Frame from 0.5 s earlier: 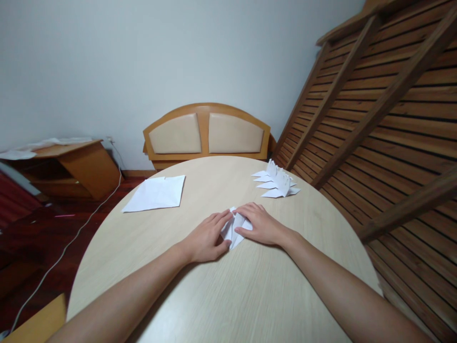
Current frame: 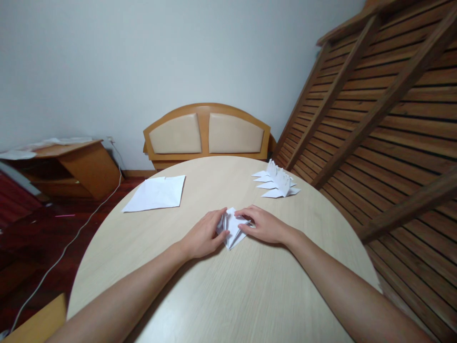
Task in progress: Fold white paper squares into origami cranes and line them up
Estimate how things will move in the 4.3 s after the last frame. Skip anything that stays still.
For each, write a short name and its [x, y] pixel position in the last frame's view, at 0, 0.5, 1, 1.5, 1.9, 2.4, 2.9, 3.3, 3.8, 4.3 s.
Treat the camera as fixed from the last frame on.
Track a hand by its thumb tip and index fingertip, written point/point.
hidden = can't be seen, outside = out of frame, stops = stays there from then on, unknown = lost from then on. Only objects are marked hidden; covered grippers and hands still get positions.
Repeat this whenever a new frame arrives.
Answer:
white origami paper: [233, 229] [232, 228] [233, 228] [231, 229] [231, 229] [233, 234] [239, 242] [240, 247] [241, 248] [234, 237]
left hand: [228, 233]/[228, 210] [223, 229]/[224, 208] [222, 220]/[221, 208] [218, 216]/[219, 214] [215, 216]/[214, 213] [224, 216]/[225, 218] [228, 219]/[229, 221] [231, 221]/[230, 224] [228, 219]/[225, 223] [220, 221]/[219, 217]
right hand: [239, 226]/[234, 216] [240, 222]/[239, 225] [245, 210]/[246, 216] [242, 219]/[242, 217] [237, 214]/[240, 214] [234, 213]/[237, 215] [235, 211]/[232, 214] [233, 209]/[226, 209] [230, 215]/[230, 203] [232, 227]/[228, 208]

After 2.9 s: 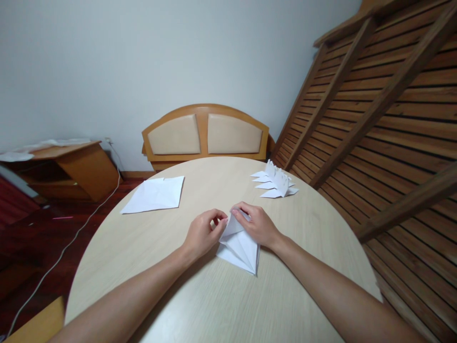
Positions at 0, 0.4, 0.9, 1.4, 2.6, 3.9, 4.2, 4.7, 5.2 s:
white origami paper: [237, 243] [238, 247] [239, 249] [233, 237] [232, 246] [230, 227] [227, 220] [227, 217] [230, 221]
left hand: [226, 219]/[227, 221] [230, 222]/[229, 224] [226, 219]/[223, 224] [219, 221]/[217, 218] [214, 219]/[212, 221] [223, 239]/[224, 213] [223, 236]/[228, 219] [219, 219]/[219, 223] [218, 214]/[214, 211]
right hand: [233, 212]/[230, 215] [231, 210]/[224, 209] [229, 216]/[229, 203] [231, 228]/[226, 208] [224, 254]/[219, 226] [232, 247]/[226, 216] [232, 235]/[224, 221] [238, 215]/[228, 212] [238, 209]/[235, 207]

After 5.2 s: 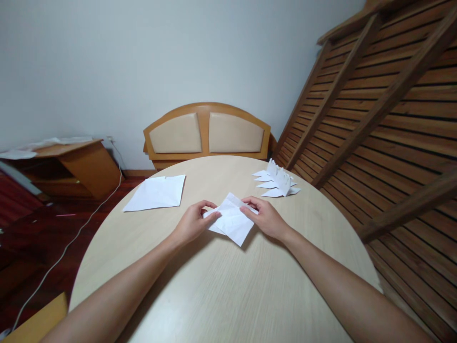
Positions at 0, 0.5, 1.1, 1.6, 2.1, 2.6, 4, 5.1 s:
left hand: [220, 212]/[216, 209] [229, 239]/[235, 233] [225, 237]/[230, 229] [225, 228]/[224, 224] [224, 230]/[232, 229] [225, 235]/[233, 232] [221, 226]/[229, 219] [229, 226]/[228, 213]
right hand: [240, 207]/[238, 206] [241, 215]/[239, 211] [238, 227]/[235, 225] [238, 221]/[241, 223] [242, 218]/[237, 209] [240, 218]/[236, 207] [241, 238]/[239, 242] [245, 222]/[235, 220]

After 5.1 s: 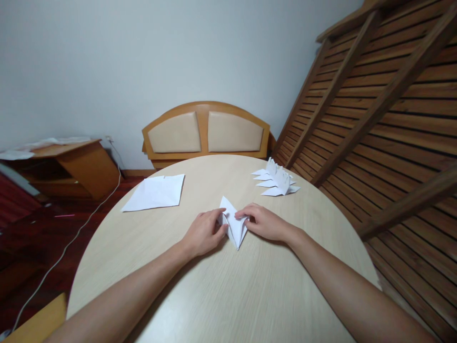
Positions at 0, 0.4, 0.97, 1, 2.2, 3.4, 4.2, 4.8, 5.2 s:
left hand: [227, 225]/[227, 212] [221, 222]/[223, 217] [218, 219]/[218, 216] [217, 219]/[217, 215] [223, 215]/[224, 217] [225, 229]/[229, 223] [219, 225]/[228, 224] [223, 227]/[229, 224] [221, 226]/[226, 227]
right hand: [244, 221]/[234, 219] [243, 218]/[241, 217] [239, 217]/[239, 214] [238, 217]/[239, 214] [234, 214]/[238, 214] [237, 222]/[233, 220] [234, 223]/[228, 211] [234, 227]/[228, 224] [235, 228]/[231, 226]

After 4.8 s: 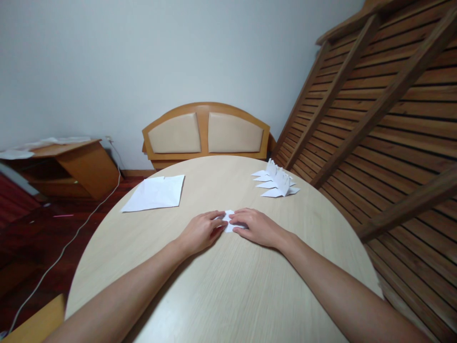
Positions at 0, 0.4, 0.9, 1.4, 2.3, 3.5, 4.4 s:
white origami paper: [229, 221] [229, 223] [230, 226] [230, 226] [231, 228] [221, 202] [221, 208]
left hand: [223, 228]/[229, 225] [221, 228]/[226, 229] [221, 223]/[225, 222] [224, 223]/[228, 221] [223, 225]/[227, 224] [222, 207]/[218, 206] [230, 213]/[225, 207]
right hand: [234, 229]/[228, 226] [235, 230]/[231, 227] [232, 222]/[230, 222] [231, 224]/[231, 224] [230, 225]/[231, 224] [230, 211]/[226, 212] [226, 215]/[226, 213]

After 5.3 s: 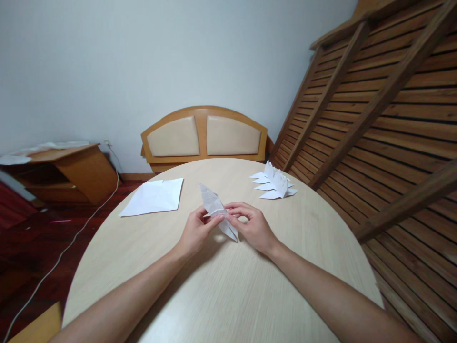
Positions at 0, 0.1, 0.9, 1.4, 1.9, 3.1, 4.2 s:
white origami paper: [219, 212] [220, 214] [225, 219] [226, 219] [226, 219] [228, 223] [226, 210]
left hand: [226, 215]/[224, 210] [225, 215]/[224, 210] [225, 218]/[215, 211] [224, 220]/[223, 221] [225, 222]/[223, 215] [224, 220]/[226, 219] [227, 219]/[221, 218]
right hand: [226, 216]/[224, 218] [226, 216]/[224, 218] [227, 217]/[234, 209] [231, 220]/[227, 220] [228, 221]/[226, 212] [227, 220]/[224, 215] [229, 217]/[230, 202]

